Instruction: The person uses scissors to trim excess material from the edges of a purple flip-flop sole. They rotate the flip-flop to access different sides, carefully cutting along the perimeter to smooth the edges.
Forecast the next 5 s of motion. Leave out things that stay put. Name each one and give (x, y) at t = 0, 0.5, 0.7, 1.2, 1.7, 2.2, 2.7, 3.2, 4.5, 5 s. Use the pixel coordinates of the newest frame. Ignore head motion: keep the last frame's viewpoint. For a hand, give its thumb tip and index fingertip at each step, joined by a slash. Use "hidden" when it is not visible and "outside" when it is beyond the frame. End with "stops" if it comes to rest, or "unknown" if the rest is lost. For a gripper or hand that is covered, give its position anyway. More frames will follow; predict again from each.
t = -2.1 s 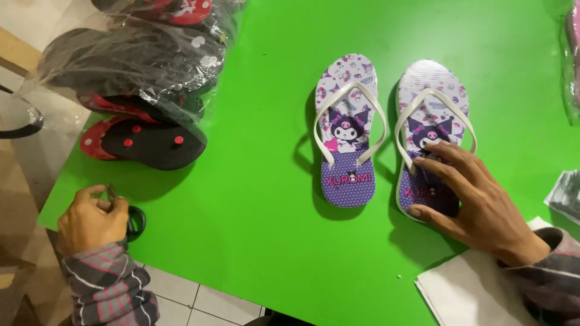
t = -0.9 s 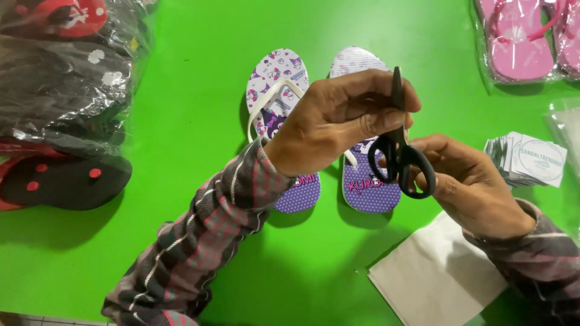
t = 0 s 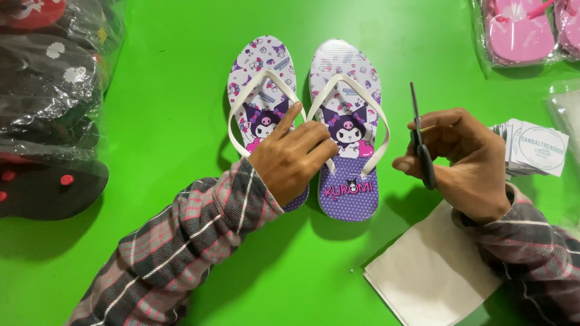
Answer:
black-handled scissors: (420, 140) (413, 156) (416, 153) (431, 179) (457, 179) (434, 180) (424, 181) (429, 171) (376, 218) (374, 219)
purple Kuromi flip-flop: (346, 129) (355, 148) (356, 137) (361, 124) (404, 102) (370, 107) (349, 133) (341, 135) (258, 147) (257, 148)
left hand: (322, 148)/(332, 150) (336, 166)/(331, 175) (337, 169)/(336, 172) (350, 187)/(332, 182) (356, 184)/(322, 120) (347, 189)/(344, 174) (318, 167)/(307, 112) (338, 229)/(333, 144) (325, 242)/(296, 185) (326, 243)/(297, 180)
right hand: (399, 170)/(414, 129) (386, 178)/(395, 144) (392, 176)/(402, 143) (400, 185)/(426, 155) (413, 183)/(456, 155) (394, 192)/(424, 163) (387, 198)/(405, 169) (394, 193)/(394, 158) (386, 228)/(380, 209) (376, 228)/(377, 214)

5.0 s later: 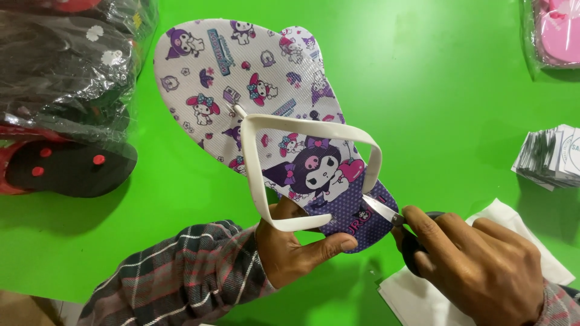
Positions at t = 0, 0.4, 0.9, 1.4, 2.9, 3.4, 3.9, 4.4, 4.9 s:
purple Kuromi flip-flop: (285, 140) (286, 141) (288, 142) (283, 144) (345, 131) (352, 144) (354, 154) stops
left hand: (351, 243)/(325, 175) (350, 243)/(330, 188) (351, 243)/(325, 178) (352, 242)/(326, 191) (325, 214)/(326, 175) (317, 206)/(333, 167) stops
right hand: (403, 232)/(405, 217) (412, 236)/(407, 219) (398, 228)/(405, 223) (415, 234)/(407, 217) (414, 212)/(410, 194) (418, 210)/(407, 192) (428, 211)/(406, 196) (416, 220)/(403, 197) (416, 221)/(403, 198)

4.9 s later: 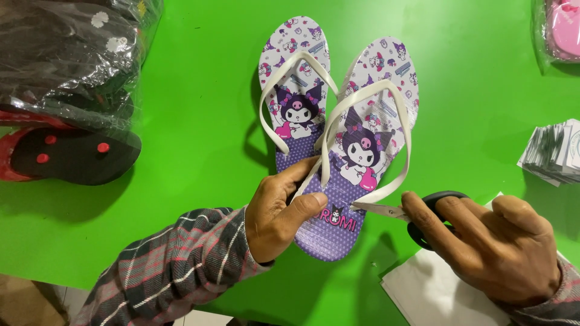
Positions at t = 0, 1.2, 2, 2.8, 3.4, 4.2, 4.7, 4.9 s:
black-handled scissors: (404, 215) (402, 209) (406, 204) (408, 191) (422, 172) (451, 185) (439, 205) (441, 201)
purple Kuromi flip-flop: (362, 149) (342, 121) (332, 120) (338, 107) (357, 91) (370, 80) (323, 140) (312, 139)
left hand: (325, 194)/(342, 156) (338, 221)/(309, 149) (346, 228)/(300, 148) (356, 211)/(329, 132) (370, 194)/(350, 124) (370, 185)/(361, 147) (316, 182)/(274, 83) (298, 163)/(270, 79)
right hand: (421, 215)/(408, 191) (400, 214)/(413, 193) (415, 210)/(417, 191) (416, 197)/(414, 184) (418, 188)/(424, 168) (422, 200)/(425, 164) (453, 185)/(436, 173) (438, 189)/(443, 171)

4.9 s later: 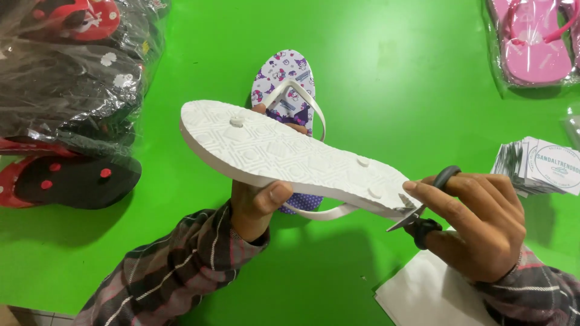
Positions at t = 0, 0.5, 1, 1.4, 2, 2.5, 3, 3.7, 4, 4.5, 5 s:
black-handled scissors: (419, 213) (429, 199) (427, 186) (431, 190) (438, 226) (444, 196) (445, 191) (428, 199) (409, 214) (398, 218) (402, 220)
purple Kuromi flip-flop: (299, 160) (291, 162) (308, 149) (314, 151) (317, 165) (321, 144) (319, 139) (289, 143) (278, 153) (266, 162) (266, 163)
left hand: (286, 182)/(259, 109) (280, 207)/(293, 160) (252, 158)/(245, 104) (229, 134)/(243, 108) (244, 133)/(238, 116) (270, 156)/(257, 108) (308, 179)/(263, 102) (299, 169)/(303, 143) (267, 161)/(281, 150) (246, 160)/(266, 152) (251, 157)/(271, 155)
right hand: (416, 202)/(417, 186) (400, 246)/(404, 171) (396, 217)/(421, 153) (395, 221)/(423, 158) (399, 238)/(431, 199) (398, 215)/(444, 166) (414, 215)/(424, 175) (408, 234)/(407, 176) (391, 240)/(398, 195) (387, 233)/(396, 203) (392, 238)/(401, 201)

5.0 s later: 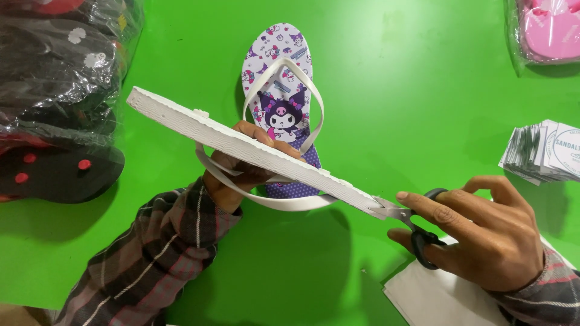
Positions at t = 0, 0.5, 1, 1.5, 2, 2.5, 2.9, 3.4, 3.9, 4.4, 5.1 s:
black-handled scissors: (406, 216) (401, 220) (405, 223) (410, 219) stops
left hand: (241, 148)/(263, 146) (242, 158)/(268, 147) (242, 159)/(267, 147) (231, 148)/(250, 147) (239, 153)/(263, 145) (239, 151)/(263, 145) (238, 149)/(262, 144) (241, 147)/(263, 146) (246, 150)/(262, 145) (255, 154)/(263, 146) (254, 154)/(260, 139)
right hand: (394, 234)/(406, 195) (390, 236)/(401, 203) (395, 235)/(405, 205) (396, 232)/(409, 195) (392, 230)/(411, 199) (395, 230)/(413, 204) stops

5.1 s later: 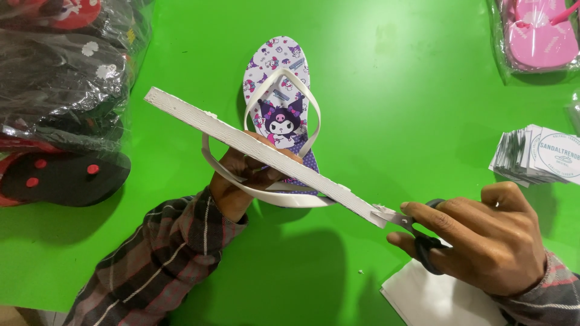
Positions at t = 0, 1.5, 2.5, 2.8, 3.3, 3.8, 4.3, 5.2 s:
purple Kuromi flip-flop: (266, 158) (269, 159) (271, 163) (273, 163) (272, 164) (274, 167) stops
left hand: (255, 159)/(261, 144) (266, 177)/(264, 148) (257, 155)/(269, 153) (258, 154)/(264, 147) (259, 157)/(270, 157) (258, 155)/(270, 152) (252, 150)/(255, 143) (250, 163)/(259, 146)
right hand: (393, 235)/(409, 207) (395, 237)/(413, 211) (387, 251)/(406, 218) (388, 241)/(409, 220) (388, 249)/(406, 220) (389, 244)/(411, 222) (386, 254)/(404, 222) (384, 251)/(404, 222)

